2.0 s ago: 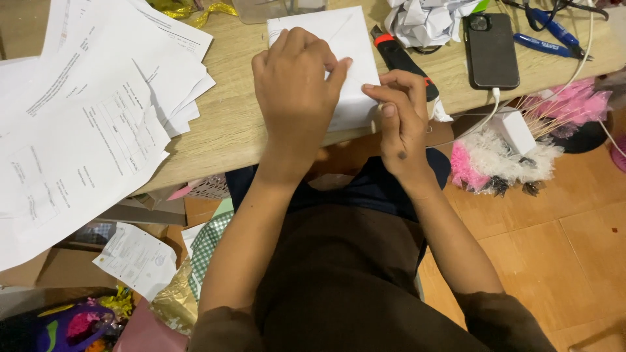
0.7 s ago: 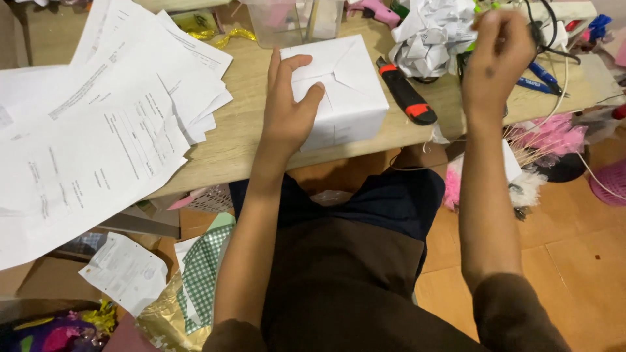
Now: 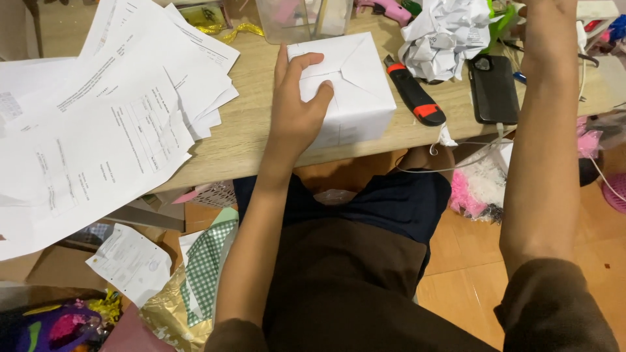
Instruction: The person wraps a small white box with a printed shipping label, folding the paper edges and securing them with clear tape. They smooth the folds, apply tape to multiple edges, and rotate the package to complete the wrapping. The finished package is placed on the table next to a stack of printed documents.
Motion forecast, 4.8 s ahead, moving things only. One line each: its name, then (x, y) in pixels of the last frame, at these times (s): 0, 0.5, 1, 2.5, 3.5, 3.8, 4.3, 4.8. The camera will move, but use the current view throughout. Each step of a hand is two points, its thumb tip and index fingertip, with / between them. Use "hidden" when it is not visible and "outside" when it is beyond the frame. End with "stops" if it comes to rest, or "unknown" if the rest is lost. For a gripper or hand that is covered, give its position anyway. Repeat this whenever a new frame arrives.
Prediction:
white paper-wrapped box: (342, 88) (344, 95) (338, 82) (345, 82) (339, 76) (338, 59) (337, 56) (338, 43)
strip of clear tape: hidden hidden (374, 142) (349, 102) hidden hidden hidden hidden
left hand: (325, 85)/(326, 61) (325, 87)/(321, 62) (383, 138)/(381, 135) (346, 91)/(348, 101) (317, 71)/(324, 56) (309, 75)/(317, 70) (313, 77)/(319, 77) (317, 69)/(324, 68)
right hand: outside (526, 24)/(524, 33) (382, 150)/(379, 148) (357, 131)/(384, 141) (380, 90)/(392, 83) outside/(534, 6) outside/(499, 6) (534, 16)/(528, 24)

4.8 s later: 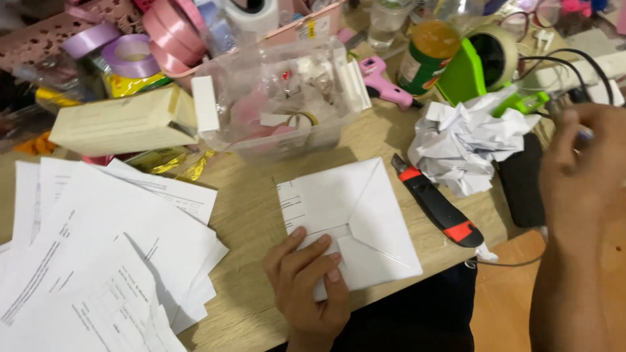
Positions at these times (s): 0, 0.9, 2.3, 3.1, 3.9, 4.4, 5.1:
white paper-wrapped box: (347, 223) (340, 234) (343, 228) (344, 226) (346, 253) (345, 240) (322, 237)
strip of clear tape: hidden (376, 254) (344, 236) (338, 232) hidden hidden hidden
left hand: (328, 265)/(336, 259) (364, 259)/(365, 264) (345, 274)/(337, 236) (329, 261)/(318, 225) outside (243, 338)/(276, 312) (242, 340)/(277, 313)
right hand: (572, 118)/(562, 122) (385, 246)/(393, 184) (372, 265)/(361, 229) (379, 258)/(364, 229) (445, 292)/(429, 223) (377, 270)/(424, 252) (393, 273)/(375, 228)

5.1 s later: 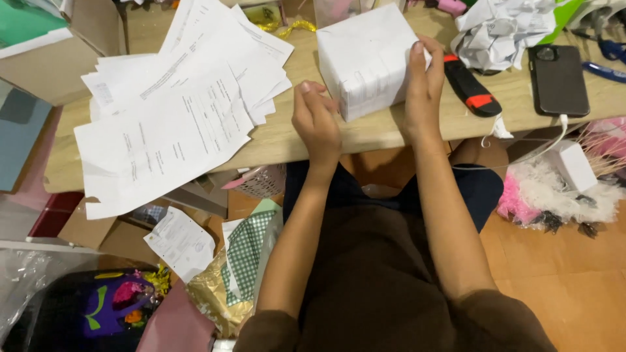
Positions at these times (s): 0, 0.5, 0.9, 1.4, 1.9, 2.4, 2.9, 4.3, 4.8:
printed sheet with torn corner: (164, 139) (164, 139) (164, 139) (155, 137) (9, 132) (127, 130) (114, 132) stops
sheaf of printed document pages: (225, 54) (225, 54) (225, 54) (225, 54) (207, 85) (226, 83) (215, 84) (196, 92) (219, 86)
left hand: (303, 86)/(327, 91) (306, 66)/(301, 53) (319, 103)/(324, 95) (223, 146)/(202, 129) (49, 165)/(68, 150) (210, 115)/(196, 98) (183, 104)/(196, 119) (150, 108)/(158, 94) (208, 104)/(204, 94)
right hand: (422, 50)/(416, 40) (428, 59)/(423, 51) (429, 75)/(427, 42) (413, 86)/(429, 58) (254, 105)/(262, 83) (256, 106)/(250, 96) (270, 103)/(257, 91) (250, 117)/(242, 115) (252, 116)/(247, 119)

